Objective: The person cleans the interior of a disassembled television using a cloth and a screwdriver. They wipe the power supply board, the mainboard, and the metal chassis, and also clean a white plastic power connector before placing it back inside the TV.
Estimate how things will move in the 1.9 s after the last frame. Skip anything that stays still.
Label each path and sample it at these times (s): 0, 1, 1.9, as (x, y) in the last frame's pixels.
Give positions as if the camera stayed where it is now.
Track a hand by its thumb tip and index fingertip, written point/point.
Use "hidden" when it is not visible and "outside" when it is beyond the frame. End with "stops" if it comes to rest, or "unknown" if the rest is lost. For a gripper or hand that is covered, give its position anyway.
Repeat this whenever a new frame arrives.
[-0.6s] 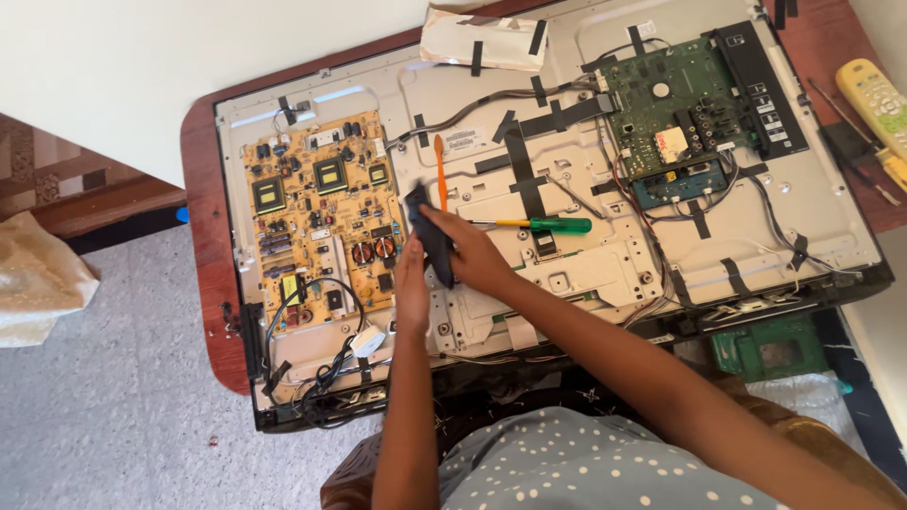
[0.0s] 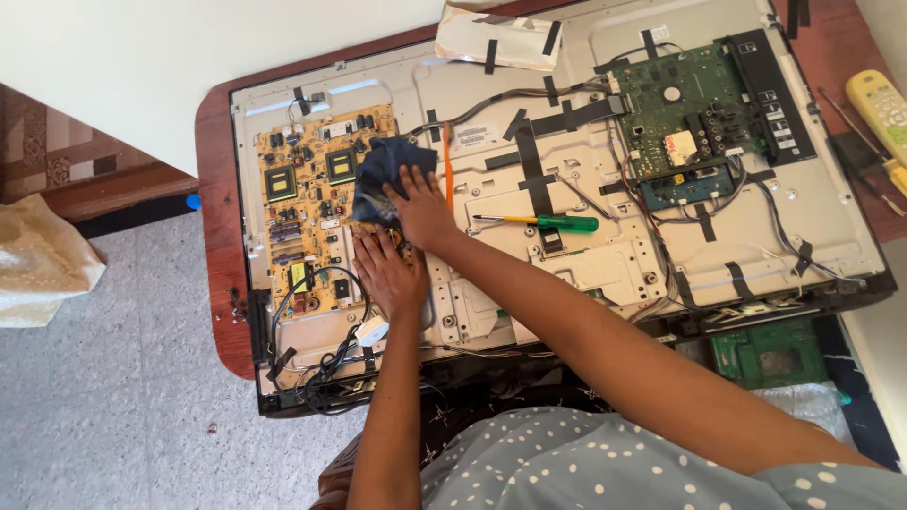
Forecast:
dark blue cloth: (388, 176) (498, 119) (496, 139)
right hand: (398, 217)/(388, 186) (511, 144)/(501, 130) (527, 175)/(503, 159)

